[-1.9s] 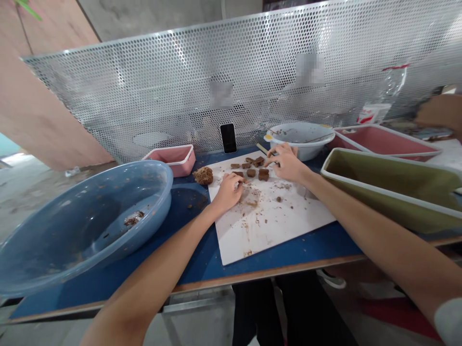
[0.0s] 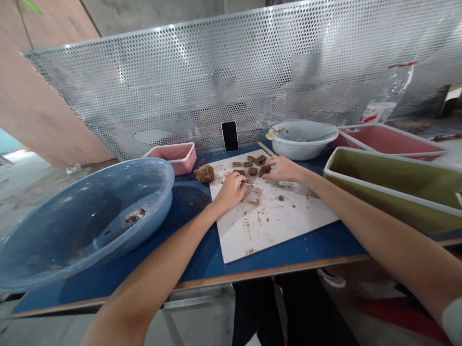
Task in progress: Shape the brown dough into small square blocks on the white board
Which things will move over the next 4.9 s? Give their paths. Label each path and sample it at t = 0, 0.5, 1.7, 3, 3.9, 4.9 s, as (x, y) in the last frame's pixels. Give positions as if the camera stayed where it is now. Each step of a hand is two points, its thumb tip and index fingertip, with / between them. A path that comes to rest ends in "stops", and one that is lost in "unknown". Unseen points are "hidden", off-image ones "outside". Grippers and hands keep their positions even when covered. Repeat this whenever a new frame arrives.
small thick brown dough block: (266, 170) (263, 163) (262, 167) (260, 168) (259, 170) (255, 169)
left hand: (242, 184)/(249, 185) (243, 181)/(253, 176) (248, 183)/(261, 173) (246, 182)/(259, 177) (248, 185)/(262, 180) (260, 179)/(253, 183)
right hand: (260, 178)/(263, 172) (262, 164)/(261, 166) (260, 171)/(258, 171) (260, 173)/(259, 172) (259, 172)/(258, 172) (254, 169)/(254, 170)

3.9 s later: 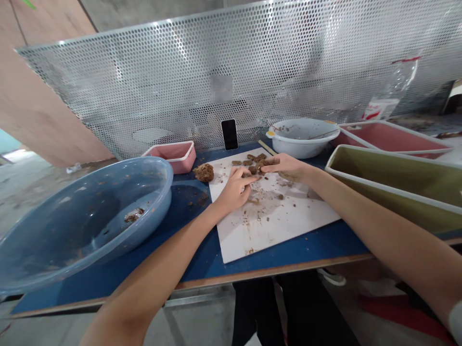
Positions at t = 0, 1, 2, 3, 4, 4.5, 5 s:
left hand: (247, 184)/(262, 179) (260, 178)/(253, 182) (259, 178)/(253, 180) (257, 178)/(253, 180) (257, 178)/(251, 184) stops

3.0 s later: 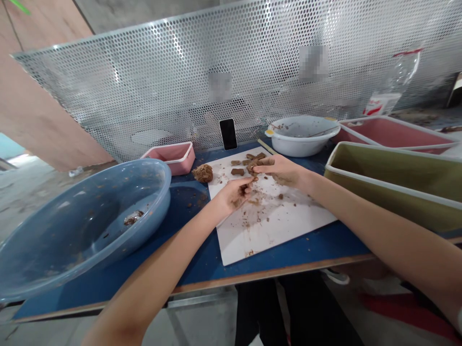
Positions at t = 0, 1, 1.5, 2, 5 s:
small thick brown dough block: (252, 169) (263, 165) stops
left hand: (256, 178)/(252, 180) (256, 179)/(250, 184) (256, 180)/(251, 185) (256, 180)/(251, 186) (253, 170)/(259, 172)
right hand: (251, 170)/(249, 171) (259, 172)/(262, 166) unknown

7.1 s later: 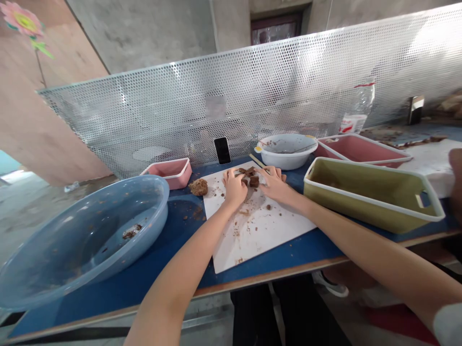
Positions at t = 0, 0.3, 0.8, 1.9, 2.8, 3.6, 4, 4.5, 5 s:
left hand: (239, 184)/(246, 178) (236, 186)/(244, 178) (231, 173)/(241, 163) (206, 192)/(200, 179) (208, 184)/(205, 176) (241, 168)/(254, 169) (251, 171)/(257, 175) (257, 175)/(257, 178) (257, 175)/(256, 180)
right hand: (260, 185)/(254, 171) (264, 184)/(257, 171) (263, 184)/(257, 174) (266, 182)/(260, 176) (265, 183)/(258, 177) (333, 172)/(324, 166) (291, 176)/(277, 167) (280, 187)/(259, 182) (278, 185)/(260, 183)

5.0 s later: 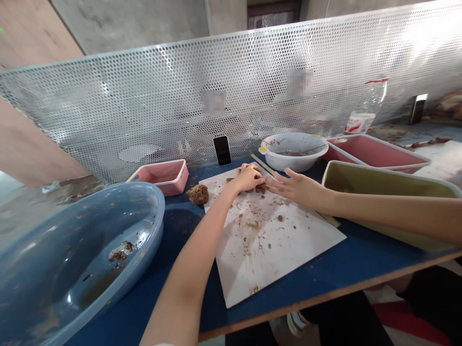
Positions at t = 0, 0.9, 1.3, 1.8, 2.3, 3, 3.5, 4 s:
left hand: (263, 180)/(262, 184) (263, 180)/(262, 185) (263, 180)/(261, 186) (260, 173)/(260, 178) (253, 170)/(254, 173) (217, 195)/(223, 190) (211, 202)/(200, 184) (209, 197)/(193, 190)
right hand: (288, 191)/(267, 188) (286, 190)/(267, 192) (287, 190)/(268, 192) (293, 188)/(275, 188) (276, 193)/(267, 187) (270, 185)/(262, 171) (267, 190)/(259, 180) (267, 191)/(258, 180)

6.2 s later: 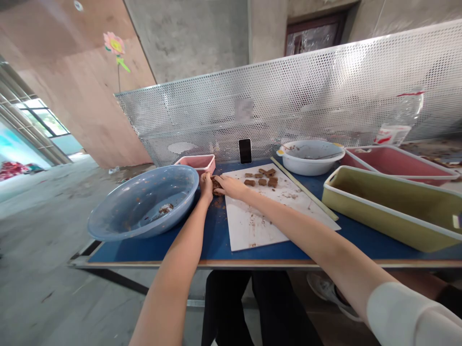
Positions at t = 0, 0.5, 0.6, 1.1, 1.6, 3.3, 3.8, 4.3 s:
left hand: (208, 173)/(210, 174) (205, 171)/(207, 172) (205, 169)/(207, 170) (231, 168)/(236, 166) (260, 179)/(265, 179) (265, 180)/(270, 183) stops
right hand: (214, 191)/(214, 181) (225, 170)/(224, 168) (253, 151)/(246, 164) (280, 158)/(273, 172) (285, 165)/(277, 177) unknown

